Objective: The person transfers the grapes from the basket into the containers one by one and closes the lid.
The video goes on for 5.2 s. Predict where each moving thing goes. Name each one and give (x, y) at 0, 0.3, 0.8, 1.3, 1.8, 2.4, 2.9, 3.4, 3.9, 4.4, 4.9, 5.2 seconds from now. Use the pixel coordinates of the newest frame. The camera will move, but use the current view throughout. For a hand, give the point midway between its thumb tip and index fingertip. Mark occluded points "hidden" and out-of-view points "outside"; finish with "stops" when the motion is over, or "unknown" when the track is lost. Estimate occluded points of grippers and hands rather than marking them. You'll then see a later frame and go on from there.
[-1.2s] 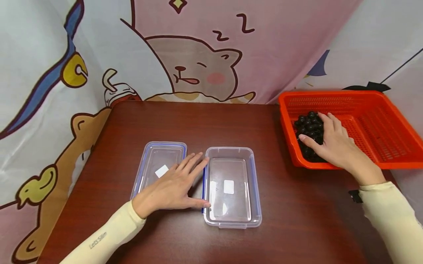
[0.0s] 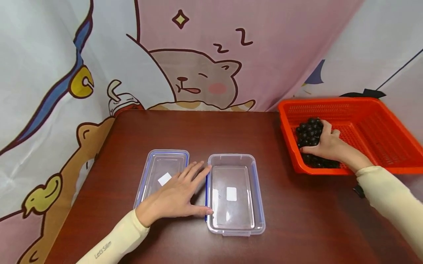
bunch of black grapes: (313, 140) (314, 141) (316, 140) (321, 136) (327, 129) (299, 144) (260, 169) (232, 182) (229, 188) (231, 190) (233, 194) (234, 194)
right hand: (318, 134) (316, 137) (320, 134) (327, 128) (333, 118) (305, 133) (266, 158) (239, 174) (234, 184) (235, 189) (244, 167) (236, 162)

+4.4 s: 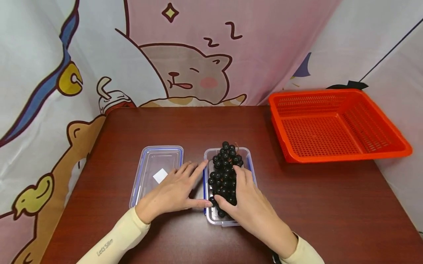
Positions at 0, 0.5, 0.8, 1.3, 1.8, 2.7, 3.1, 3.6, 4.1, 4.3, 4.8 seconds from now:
bunch of black grapes: (226, 180) (229, 183) (230, 182) (230, 186) (230, 191) stops
left hand: (214, 181) (214, 182) (214, 182) (213, 182) (214, 182) (192, 178) (169, 172) (151, 173) (146, 174) stops
right hand: (230, 181) (238, 159) (230, 154) (230, 162) (233, 162) (231, 159) (211, 159) (198, 163) (191, 168) (191, 168) (189, 171)

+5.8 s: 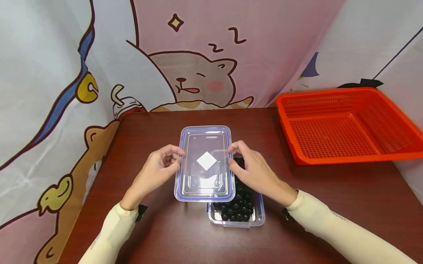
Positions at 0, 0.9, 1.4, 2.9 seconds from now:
clear plastic lid with blue rim: (205, 163) (230, 139) (233, 151) (235, 184)
left hand: (186, 159) (208, 141) (208, 145) (217, 186)
right hand: (233, 157) (260, 137) (266, 151) (260, 176)

